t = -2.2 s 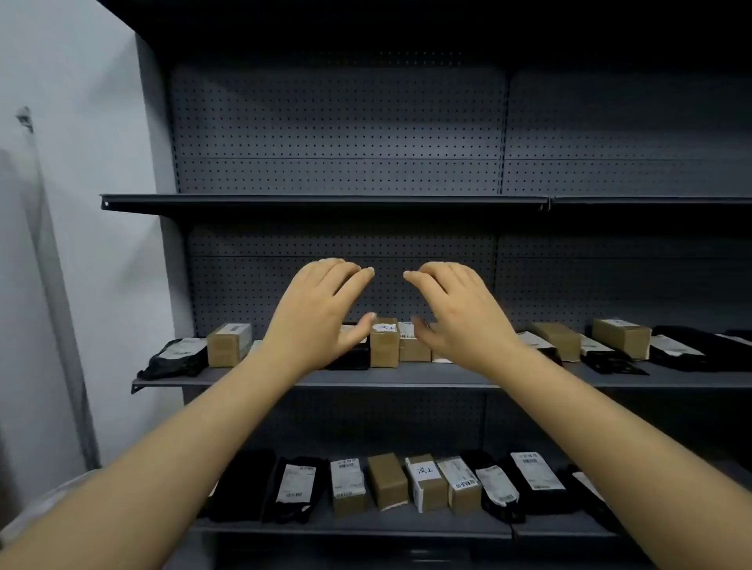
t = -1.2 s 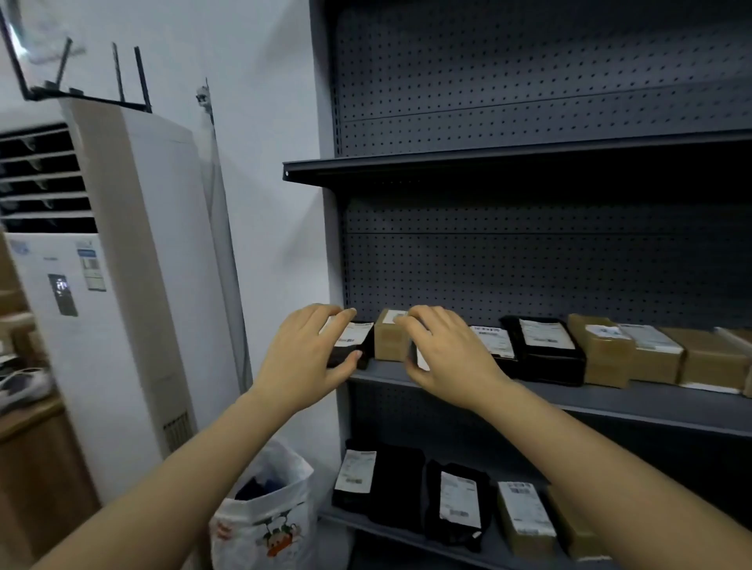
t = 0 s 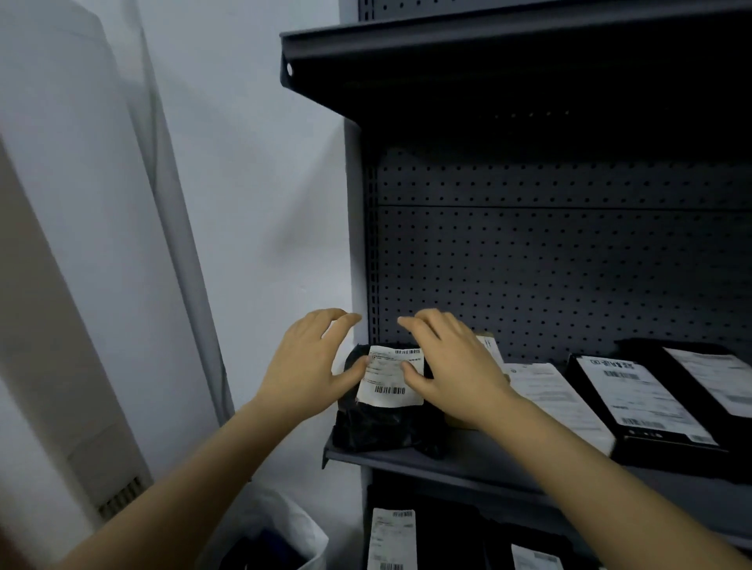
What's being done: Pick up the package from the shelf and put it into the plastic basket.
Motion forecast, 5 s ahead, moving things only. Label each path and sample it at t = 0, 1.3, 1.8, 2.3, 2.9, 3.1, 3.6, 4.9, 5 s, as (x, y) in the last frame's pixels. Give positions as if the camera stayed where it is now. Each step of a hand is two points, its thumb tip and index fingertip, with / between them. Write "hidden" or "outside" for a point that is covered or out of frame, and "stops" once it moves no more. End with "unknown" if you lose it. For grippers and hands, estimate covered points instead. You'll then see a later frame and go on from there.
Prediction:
black plastic mailer with white label: (390, 397) (389, 381) (389, 297) (391, 326) (393, 396) (395, 405) (395, 404) (373, 403) (373, 403)
small brown cardboard box with label: (490, 356) (490, 356) (490, 356) (490, 356) (490, 356) (490, 356) (490, 356) (478, 381) (477, 381)
left hand: (367, 355)/(356, 318) (368, 406)/(361, 356) (352, 356)/(333, 293) (356, 368)/(342, 308) (362, 407)/(360, 362) (365, 411)/(363, 371) (373, 389)/(375, 358) (474, 390)/(455, 359) (474, 393)/(451, 367)
right hand: (402, 359)/(399, 316) (391, 401)/(419, 357) (397, 360)/(411, 303) (396, 367)/(415, 312) (393, 403)/(407, 364) (394, 407)/(402, 375) (422, 402)/(429, 381) (502, 408)/(509, 366) (502, 409)/(507, 358)

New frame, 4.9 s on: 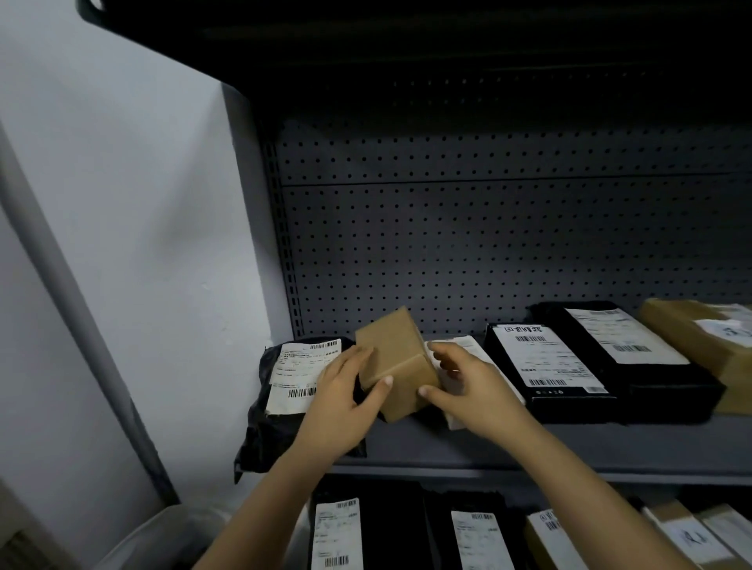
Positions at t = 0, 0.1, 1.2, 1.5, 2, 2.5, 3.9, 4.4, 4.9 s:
small brown cardboard box with label: (397, 363) (396, 364) (366, 367) (372, 365) (378, 365) (375, 305) (509, 367) (505, 324) (378, 334)
left hand: (390, 374)/(372, 344) (390, 377)/(369, 352) (384, 381)/(375, 343) (392, 372)/(391, 336) (396, 374)/(389, 351) (386, 356)/(354, 303) (432, 349)/(437, 289) (419, 325)/(383, 278) (394, 342)/(392, 307)
right hand: (420, 388)/(425, 344) (419, 389)/(423, 336) (405, 391)/(411, 343) (413, 392)/(423, 348) (417, 387)/(422, 342) (424, 348)/(428, 322) (471, 362)/(461, 302) (488, 333)/(487, 312) (442, 360)/(452, 327)

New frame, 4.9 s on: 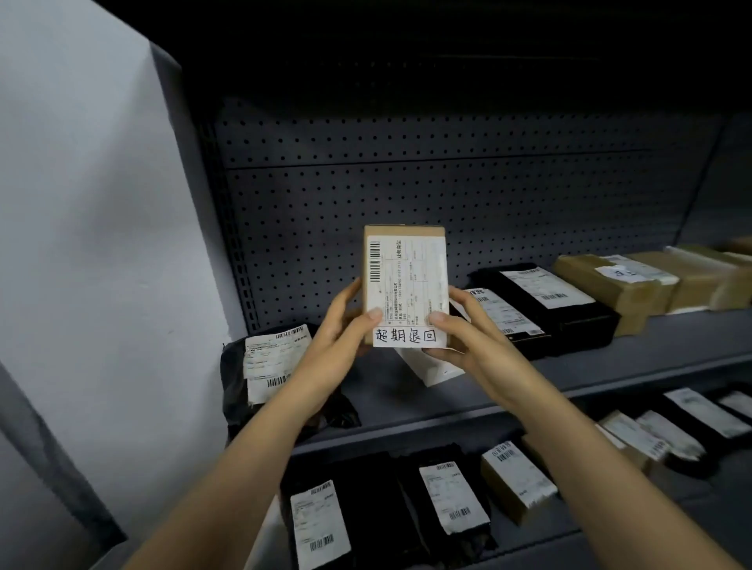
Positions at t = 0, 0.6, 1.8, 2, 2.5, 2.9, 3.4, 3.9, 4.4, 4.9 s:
small brown cardboard box with label: (405, 287) (524, 354) outside outside outside outside outside outside outside outside
left hand: (377, 311)/(368, 280) (407, 375)/(409, 340) outside outside outside outside outside outside outside outside
right hand: (428, 318)/(428, 291) (534, 408)/(553, 374) outside outside outside outside outside outside outside outside

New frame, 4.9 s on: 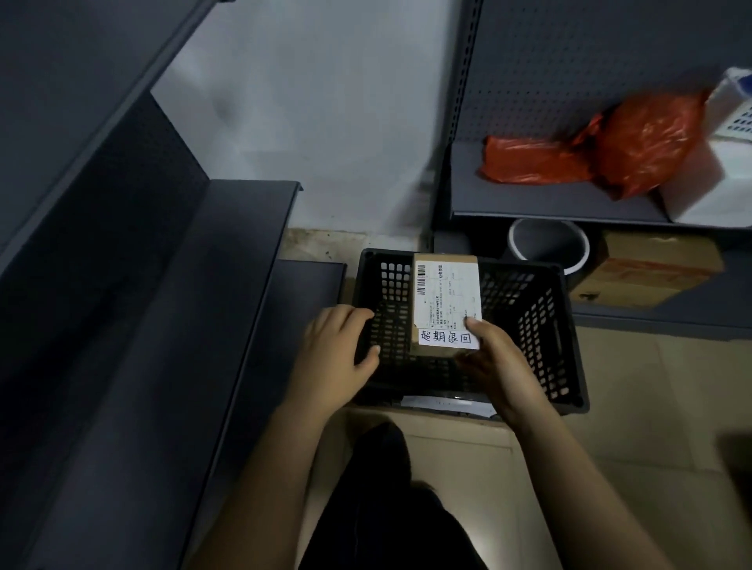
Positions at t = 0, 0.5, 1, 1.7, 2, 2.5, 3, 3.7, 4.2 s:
small brown cardboard box with label: (445, 304) (420, 303) (411, 312) (398, 314) (395, 313) (395, 313) hidden hidden hidden
left hand: (375, 345)/(370, 314) (386, 328)/(385, 310) (406, 345)/(396, 311) (400, 349)/(387, 317) (396, 336)/(392, 312) (372, 311)/(364, 286) (257, 463)/(227, 448) unknown
right hand: (467, 321)/(457, 318) (432, 311)/(432, 314) (418, 318)/(419, 322) (406, 324)/(407, 321) (408, 322)/(411, 317) (408, 284)/(402, 276) (270, 395)/(242, 385) unknown

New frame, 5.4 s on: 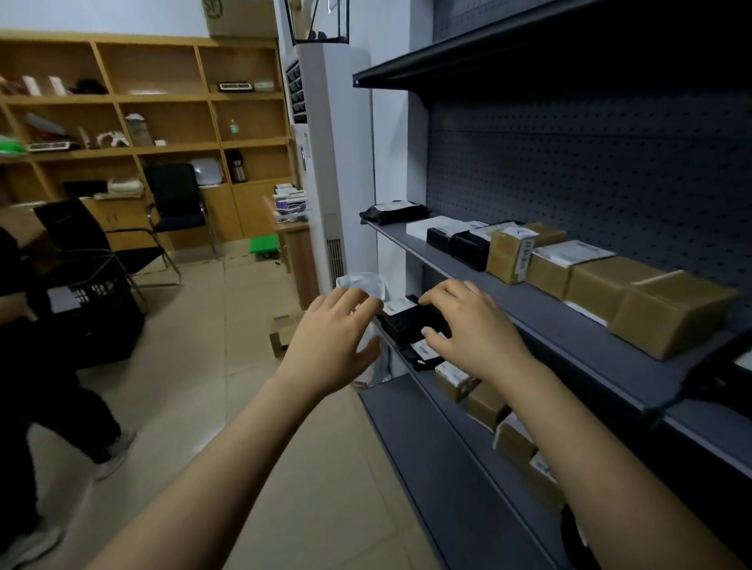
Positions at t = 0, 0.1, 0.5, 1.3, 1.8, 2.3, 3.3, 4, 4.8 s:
flat white box with label: (429, 227) (429, 227) (429, 227) (429, 227) (429, 227) (424, 224) (413, 211) (419, 222) (415, 212)
left hand: (373, 344)/(373, 311) (358, 317)/(358, 289) (348, 254)/(348, 235) (393, 206)/(397, 200) (408, 220)/(418, 220) (406, 225)/(418, 220) (399, 217)/(406, 200) (401, 228)/(401, 221) (406, 207)/(408, 197)
right hand: (424, 325)/(421, 300) (405, 300)/(404, 277) (375, 248)/(375, 232) (411, 208)/(416, 197) (416, 227)/(432, 219) (411, 230)/(430, 225) (401, 222)/(419, 210) (409, 228)/(420, 221) (411, 223)/(420, 211)

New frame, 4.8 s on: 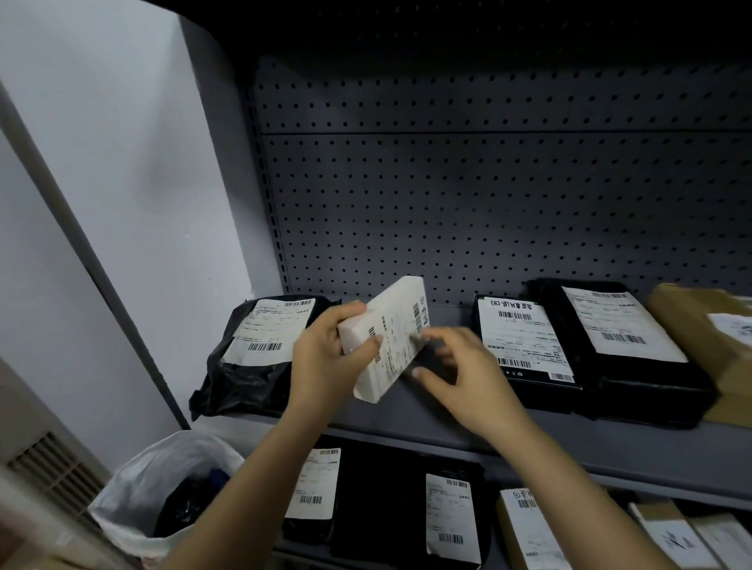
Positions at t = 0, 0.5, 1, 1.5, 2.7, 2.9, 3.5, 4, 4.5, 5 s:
flat white box with label: (387, 336) (391, 319) (431, 282) (436, 275) (587, 282) (655, 292) outside hidden hidden hidden
left hand: (379, 341)/(367, 313) (386, 326)/(389, 278) (407, 331)/(383, 286) (412, 315)/(396, 283) (492, 334)/(480, 308) (544, 335)/(535, 307) outside unknown
right hand: (415, 373)/(415, 334) (412, 331)/(410, 296) (455, 289)/(458, 275) (466, 317)/(472, 281) (617, 339)/(633, 301) (685, 362)/(712, 320) unknown

